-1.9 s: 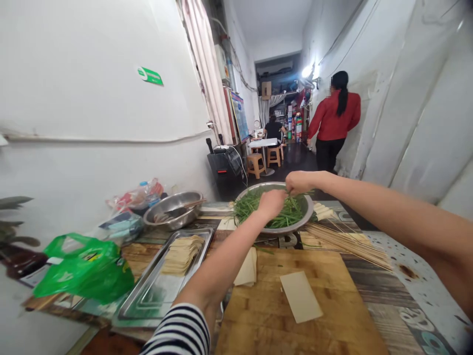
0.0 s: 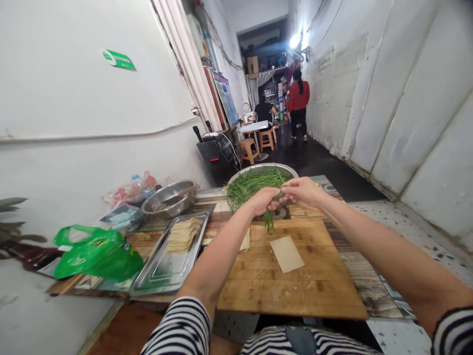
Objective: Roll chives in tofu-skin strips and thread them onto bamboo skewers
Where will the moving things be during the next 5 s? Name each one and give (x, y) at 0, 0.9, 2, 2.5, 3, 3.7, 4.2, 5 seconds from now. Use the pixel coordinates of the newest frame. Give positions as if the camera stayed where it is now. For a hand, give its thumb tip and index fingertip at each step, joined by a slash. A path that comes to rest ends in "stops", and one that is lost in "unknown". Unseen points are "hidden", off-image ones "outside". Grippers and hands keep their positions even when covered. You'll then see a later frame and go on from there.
small bunch of green chives: (275, 201) (273, 206) (275, 209) (273, 247) (282, 248) (292, 258) (292, 259) (287, 254)
left hand: (284, 192)/(285, 198) (280, 199)/(280, 208) (275, 201)/(281, 206) (292, 233)/(291, 240) (284, 251)/(289, 245) (290, 266)/(293, 260) (293, 265)/(292, 263) (288, 256)/(292, 257)
right hand: (279, 192)/(283, 192) (280, 196)/(283, 197) (284, 226)/(277, 215) (281, 235)/(280, 234) (288, 246)/(289, 250) (300, 268)/(291, 261) (299, 267)/(291, 265) (292, 252)/(295, 257)

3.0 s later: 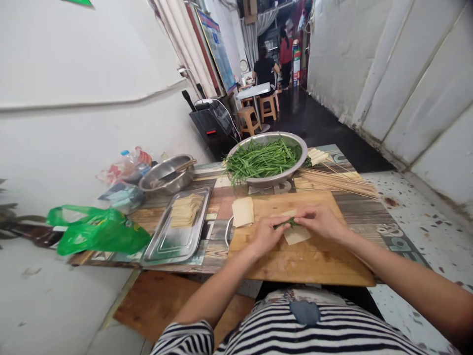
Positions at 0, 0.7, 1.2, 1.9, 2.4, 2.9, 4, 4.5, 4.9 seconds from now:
pale tofu-skin strip: (296, 233) (293, 221) (293, 221) (294, 218) (295, 217) hidden (290, 215) stops
small bunch of green chives: (288, 222) (299, 231) (298, 232) (293, 228) hidden hidden hidden hidden hidden
left hand: (290, 225)/(295, 219) (296, 238)/(300, 232) (300, 237)/(298, 236) (294, 229)/(298, 230) (290, 230)/(299, 232) unknown
right hand: (295, 220)/(296, 223) (306, 241)/(297, 234) (305, 239)/(297, 237) (298, 225)/(301, 230) (298, 224)/(298, 228) unknown

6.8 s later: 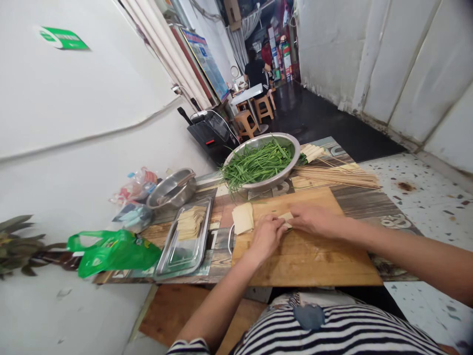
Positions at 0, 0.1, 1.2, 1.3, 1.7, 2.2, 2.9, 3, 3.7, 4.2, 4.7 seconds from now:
pale tofu-skin strip: (286, 219) (287, 219) (293, 232) (293, 232) (296, 231) (294, 229) (290, 226) (276, 229) (222, 216) stops
small bunch of green chives: hidden hidden (293, 229) (294, 231) (295, 210) (301, 207) (303, 207) (303, 207) (302, 207) (302, 207) (306, 206)
left hand: (286, 227)/(288, 226) (287, 229)/(289, 227) (287, 238)/(288, 230) (288, 237)/(289, 229) (296, 249)/(294, 243) (290, 246)/(290, 245) (281, 235)/(283, 241) (263, 223)/(264, 231) (215, 213)/(217, 211) (293, 218)/(297, 207) (300, 209)/(307, 207)
right hand: (290, 226)/(295, 228) (291, 227)/(294, 229) (303, 234)/(293, 225) (301, 234)/(292, 229) (305, 211)/(296, 209) (312, 210)/(305, 210) (313, 211)/(305, 208) (314, 212)/(306, 208) (312, 212)/(305, 209) (311, 212)/(304, 211) (307, 211)/(300, 198)

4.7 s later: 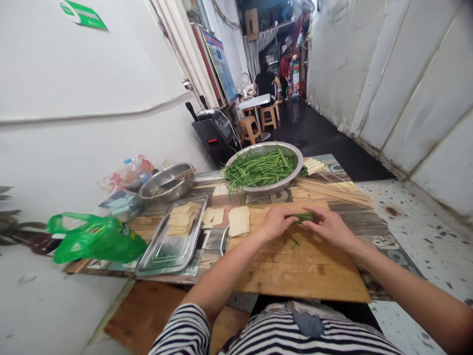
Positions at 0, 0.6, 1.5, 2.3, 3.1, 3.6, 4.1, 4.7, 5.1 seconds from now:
small bunch of green chives: (303, 217) (269, 166) (266, 164) (256, 155) (242, 179) (252, 172) (250, 179) (188, 210) (189, 212)
left hand: (297, 218)/(304, 217) (269, 163)/(269, 168) (273, 161)/(274, 164) (257, 151)/(260, 151) (254, 166)/(253, 165) (258, 168)/(253, 169) (252, 178)/(248, 182) (190, 213)/(193, 217) (191, 214)/(195, 218)
right hand: (304, 222)/(298, 208) (266, 157)/(271, 157) (266, 158)/(268, 155) (268, 163)/(271, 171) unknown

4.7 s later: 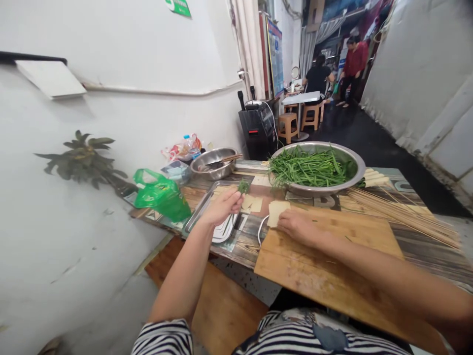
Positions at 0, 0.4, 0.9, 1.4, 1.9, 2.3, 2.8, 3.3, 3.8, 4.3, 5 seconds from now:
small bunch of green chives: (242, 191) (241, 194) (240, 194) (306, 217) (336, 252) (332, 256) (332, 253) (331, 249) (331, 250) (328, 245) (328, 241)
pale tofu-skin strip: (278, 212) (279, 210) (282, 200) (332, 248) (334, 244) (332, 245) (333, 243) (331, 241) stops
left hand: (245, 194)/(243, 199) (245, 196)/(244, 201) (245, 198)/(242, 203) (306, 224)/(303, 230) (332, 253)/(337, 262) (323, 256)/(329, 260) (330, 258)/(330, 253) (328, 254)/(331, 254) (330, 255)/(332, 255) (334, 253)/(328, 256) (331, 248)/(328, 252)
right hand: (279, 225)/(282, 231) (281, 211)/(283, 216) (293, 190)/(292, 194) (347, 270)/(334, 267) (345, 257)/(334, 258) (338, 268)/(337, 268) (340, 260)/(335, 263) (339, 252)/(337, 259) (334, 257)/(330, 258) (332, 252)/(334, 261) (334, 251)/(329, 255)

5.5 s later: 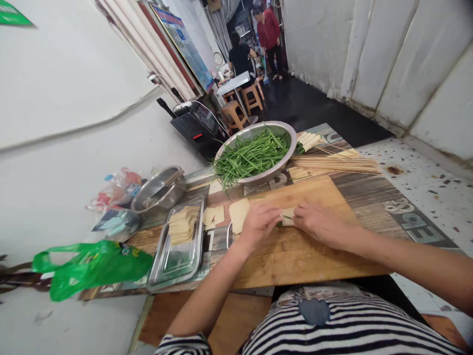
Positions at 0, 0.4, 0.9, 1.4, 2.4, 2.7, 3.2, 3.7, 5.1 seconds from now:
small bunch of green chives: (287, 217) (302, 218) hidden hidden (299, 202) (300, 203) (300, 201) stops
pale tofu-skin strip: (288, 217) (293, 215) (288, 213) (288, 213) (292, 204) stops
thin bamboo skewer: hidden hidden hidden hidden hidden (313, 168) (328, 178) (323, 226) (308, 213)
left hand: (281, 221)/(284, 216) (291, 223)/(288, 225) (290, 221)/(290, 219) (288, 212)/(289, 212) (290, 208)/(289, 208) (291, 208)/(291, 207) (291, 207)/(290, 209) stops
right hand: (293, 222)/(300, 228) (303, 198)/(299, 204) (291, 218)/(299, 224) (288, 215)/(292, 217) unknown

